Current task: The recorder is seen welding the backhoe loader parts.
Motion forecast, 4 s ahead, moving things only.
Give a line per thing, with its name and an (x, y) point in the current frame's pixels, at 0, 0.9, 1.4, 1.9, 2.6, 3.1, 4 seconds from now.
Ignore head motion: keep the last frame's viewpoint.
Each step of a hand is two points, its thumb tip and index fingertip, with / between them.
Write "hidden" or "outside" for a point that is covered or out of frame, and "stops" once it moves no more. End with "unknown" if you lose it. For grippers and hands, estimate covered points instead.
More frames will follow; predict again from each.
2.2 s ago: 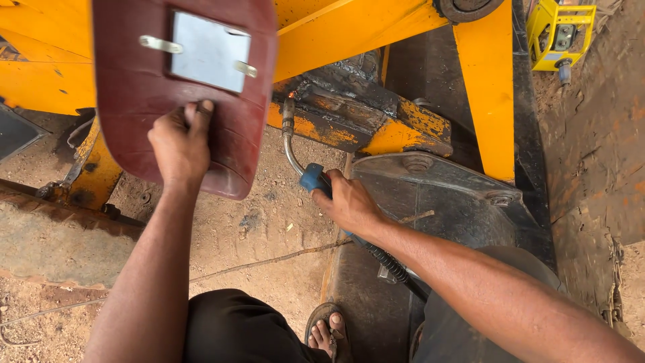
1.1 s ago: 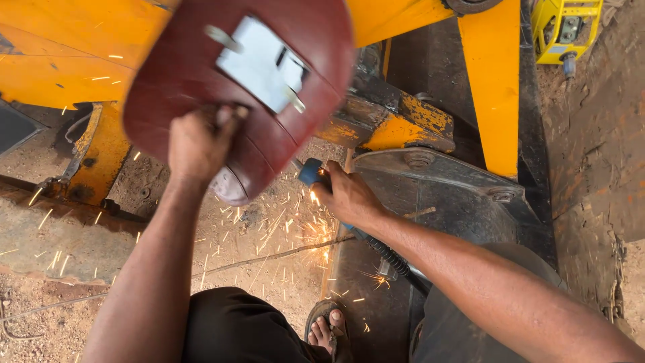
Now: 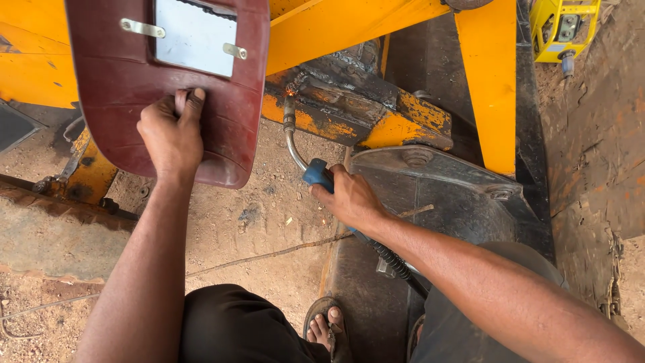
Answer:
maroon handheld welding shield: (169, 73) (268, 99) (225, 77) (184, 69) (277, 101) (276, 102) (101, 88)
blue-handled welding torch with cable: (317, 175) (320, 178) (313, 176) (322, 174) (329, 177) (331, 177) (315, 189)
left hand: (198, 91)/(192, 123) (265, 125)/(247, 130) (230, 97)/(223, 107) (209, 89)/(200, 116) (273, 128)/(253, 135) (272, 129)/(253, 135) (123, 82)/(136, 111)
right hand: (318, 190)/(332, 180) (312, 183)/(332, 175) (318, 188)/(330, 174) (326, 186)/(339, 182) (325, 182)/(341, 176) (322, 180)/(341, 176) (314, 200)/(329, 194)

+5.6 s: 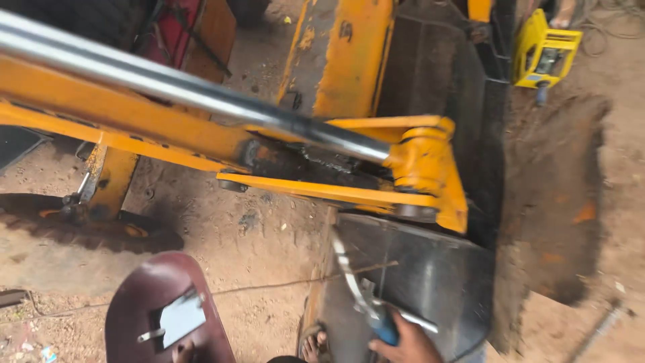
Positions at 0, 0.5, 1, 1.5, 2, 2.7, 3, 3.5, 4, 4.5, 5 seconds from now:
blue-handled welding torch with cable: (381, 323) outside outside outside outside outside outside outside hidden hidden hidden
right hand: (374, 344)/(385, 303) outside outside outside outside outside outside outside unknown

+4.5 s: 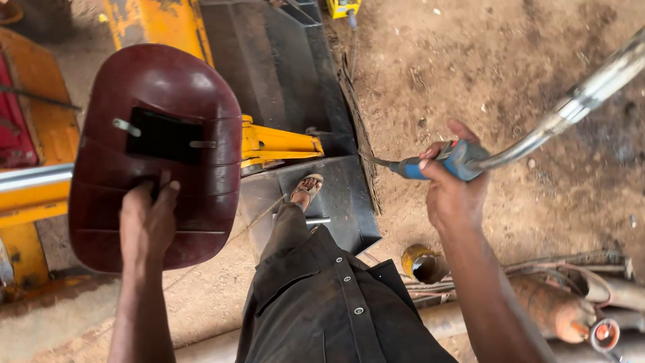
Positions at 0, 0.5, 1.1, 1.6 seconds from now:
maroon handheld welding shield: (156, 158) (79, 268) (118, 355) outside
blue-handled welding torch with cable: (464, 160) (528, 131) (562, 150) (478, 162)
left hand: (175, 181)/(168, 183) (107, 280)/(117, 299) (136, 359)/outside outside
right hand: (422, 167)/(453, 124) (498, 135)/(536, 104) (512, 155)/(564, 103) (439, 175)/(463, 123)

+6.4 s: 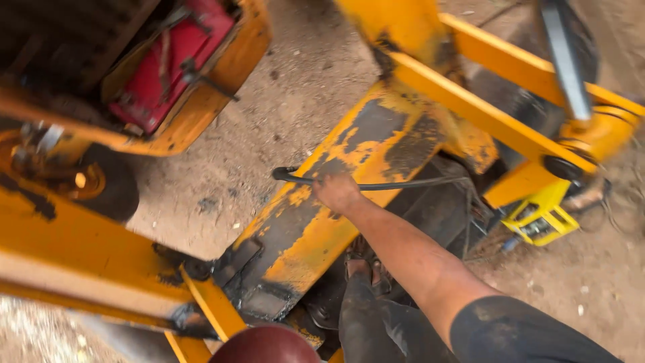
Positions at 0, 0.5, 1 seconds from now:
blue-handled welding torch with cable: (302, 178) (335, 183) (335, 183)
right hand: (326, 194)/(323, 187) outside outside

